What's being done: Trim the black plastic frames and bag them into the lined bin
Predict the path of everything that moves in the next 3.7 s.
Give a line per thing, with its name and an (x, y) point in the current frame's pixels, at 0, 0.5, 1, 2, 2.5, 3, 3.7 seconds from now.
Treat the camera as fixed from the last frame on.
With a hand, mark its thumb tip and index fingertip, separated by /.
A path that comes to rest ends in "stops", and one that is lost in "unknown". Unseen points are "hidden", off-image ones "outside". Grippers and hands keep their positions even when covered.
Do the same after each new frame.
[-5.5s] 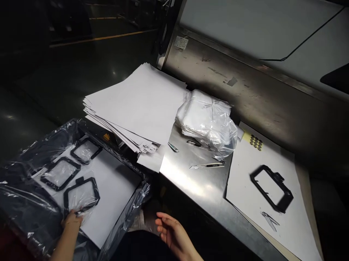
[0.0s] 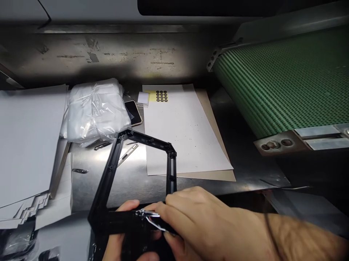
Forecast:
black plastic frame: hidden hidden (142, 218) (134, 228) (129, 235) (132, 231) (135, 228)
metal nail clippers: (153, 218) (182, 162) (172, 183) outside (121, 260) (128, 246) (129, 253)
right hand: (163, 233)/(159, 221) (189, 168)/(177, 160) (179, 186)/(170, 183) outside outside outside/(131, 241) outside/(133, 253)

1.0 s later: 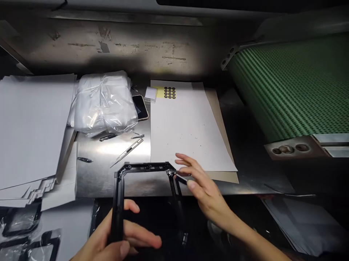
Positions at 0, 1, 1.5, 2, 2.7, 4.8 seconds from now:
black plastic frame: (148, 209) (142, 217) (138, 223) (141, 219) (144, 217) hidden
metal nail clippers: (181, 178) (130, 253) (129, 246) (138, 232) (138, 239) (142, 244)
right hand: (187, 181)/(177, 178) (130, 258)/(139, 249) (136, 258)/(136, 252) (146, 248)/(141, 229) (136, 252)/(142, 240) outside/(145, 234)

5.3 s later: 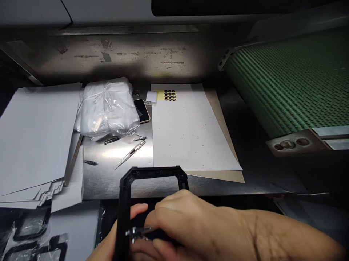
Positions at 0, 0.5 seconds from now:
metal nail clippers: (140, 233) (170, 181)
right hand: (152, 242)/(154, 247) (184, 177)/(170, 171)

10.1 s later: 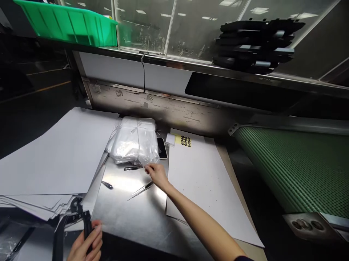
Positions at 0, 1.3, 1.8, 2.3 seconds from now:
clear plastic bag: (143, 158) (145, 229) outside outside
right hand: (143, 167)/(143, 168) outside outside (36, 257)/(50, 257)

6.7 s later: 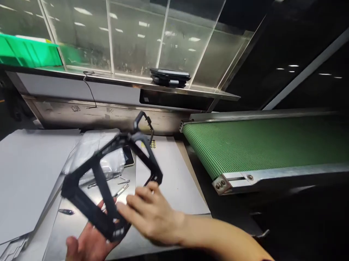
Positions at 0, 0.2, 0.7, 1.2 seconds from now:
black plastic frame: (143, 129) (158, 164) stops
black plastic frame: (127, 181) (124, 222) (156, 198) (157, 196)
black plastic frame: (99, 187) (111, 227) (112, 248) outside
left hand: (80, 228)/(101, 204) (108, 226)/(112, 215) (83, 257)/(89, 248) (144, 252)/(153, 251)
right hand: (130, 206)/(120, 199) (128, 254)/(118, 240) (157, 220)/(150, 212) (144, 224)/(140, 214)

